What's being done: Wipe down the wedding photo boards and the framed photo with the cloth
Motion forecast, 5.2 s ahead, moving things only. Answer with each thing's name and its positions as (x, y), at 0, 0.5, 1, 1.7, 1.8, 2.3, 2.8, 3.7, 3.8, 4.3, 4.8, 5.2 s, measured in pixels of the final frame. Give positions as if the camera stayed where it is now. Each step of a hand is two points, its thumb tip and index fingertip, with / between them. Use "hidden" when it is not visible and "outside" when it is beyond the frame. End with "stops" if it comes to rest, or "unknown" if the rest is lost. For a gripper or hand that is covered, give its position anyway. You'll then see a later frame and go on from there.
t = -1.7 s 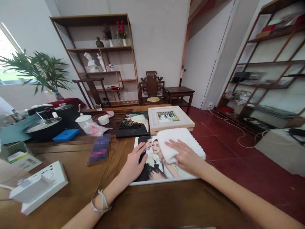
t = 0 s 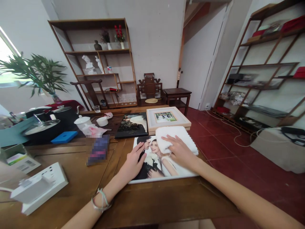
folded white cloth: (175, 140) (174, 174) (174, 146) (169, 143) (168, 149) (167, 152) (167, 162) (164, 176) (168, 180) (193, 163) (176, 163) (177, 145)
left hand: (146, 154)/(147, 146) (144, 153)/(147, 145) (142, 151)/(144, 145) (141, 151)/(144, 145) (142, 151)/(144, 144) (142, 151)/(144, 145) (142, 151)/(145, 145) (140, 147)/(144, 141) (142, 149)/(145, 144) stops
right hand: (174, 152)/(167, 153) (177, 198)/(169, 200) (173, 164)/(169, 167) (166, 158)/(159, 158) (164, 168)/(160, 170) (162, 169)/(157, 171) (158, 180)/(157, 183) (159, 197)/(159, 203) (168, 200)/(168, 210) (197, 184)/(187, 187) (177, 184)/(168, 188) (175, 161)/(166, 161)

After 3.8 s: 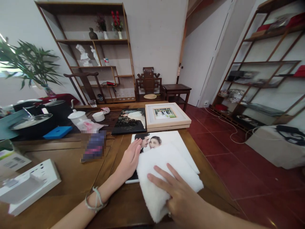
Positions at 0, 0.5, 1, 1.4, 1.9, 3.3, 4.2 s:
folded white cloth: (167, 178) (193, 161) (175, 161) (177, 143) (179, 141) stops
left hand: (140, 146)/(143, 141) (142, 148)/(144, 143) (141, 148)/(143, 142) (142, 147)/(144, 143) (141, 148)/(144, 143) (145, 152)/(145, 144) (140, 149)/(143, 143)
right hand: (166, 199)/(166, 209) (196, 183)/(186, 185) (176, 182)/(166, 186) (174, 158)/(165, 158) (179, 155)/(171, 157) (179, 151)/(171, 154) (177, 154)/(170, 157)

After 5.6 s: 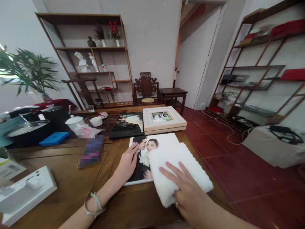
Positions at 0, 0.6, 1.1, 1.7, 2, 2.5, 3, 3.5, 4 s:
folded white cloth: (178, 170) (171, 147) (173, 158) (170, 177) (163, 154) (163, 164) (159, 145) (164, 171) (170, 179)
right hand: (181, 199)/(173, 201) (169, 164)/(163, 165) (171, 178)/(163, 178) (164, 202)/(164, 207) (157, 172)/(152, 172) (154, 186)/(153, 189) (152, 159)/(148, 158) (153, 195)/(152, 198) (165, 206)/(164, 214)

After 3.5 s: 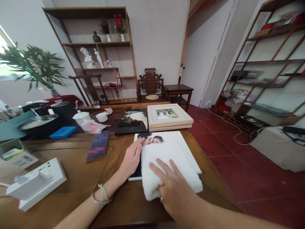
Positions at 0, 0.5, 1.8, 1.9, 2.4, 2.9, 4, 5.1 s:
folded white cloth: (169, 169) (175, 177) (181, 143) (179, 139) (174, 158) (174, 151) (182, 160) (162, 139)
right hand: (158, 192)/(157, 194) (171, 203)/(169, 211) (179, 159)/(172, 160) (177, 154)/(169, 154) (170, 181)/(163, 180) (170, 169)/(165, 171) (183, 184)/(175, 186) (157, 154)/(151, 153)

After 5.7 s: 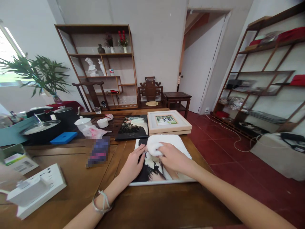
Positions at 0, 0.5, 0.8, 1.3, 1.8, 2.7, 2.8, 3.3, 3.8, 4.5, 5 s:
folded white cloth: (168, 146) (151, 140) (177, 147) (183, 160) (180, 147) (178, 153) (176, 146) (184, 163) (182, 148) (187, 162) (184, 161)
right hand: (162, 156)/(156, 158) (149, 148)/(145, 151) (177, 161)/(168, 162) (185, 181)/(176, 183) (181, 162)/(172, 163) (182, 171)/(172, 174) (180, 162)/(171, 164) (187, 187)/(178, 190) (183, 165)/(175, 166) (187, 183)/(176, 183) (186, 182)/(177, 184)

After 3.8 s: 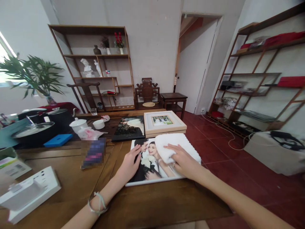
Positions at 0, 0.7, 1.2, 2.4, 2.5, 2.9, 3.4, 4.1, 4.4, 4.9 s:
folded white cloth: (176, 148) (181, 161) (179, 159) (170, 166) (169, 154) (169, 159) (161, 148) (166, 166) (163, 147) (165, 178)
right hand: (177, 163)/(170, 165) (181, 181)/(171, 181) (180, 179)/(171, 182) (169, 188)/(161, 189) (165, 171)/(157, 170) (165, 181)/(158, 181) (156, 164)/(150, 162) (162, 188)/(154, 188) (158, 162)/(152, 160) (172, 207)/(160, 210)

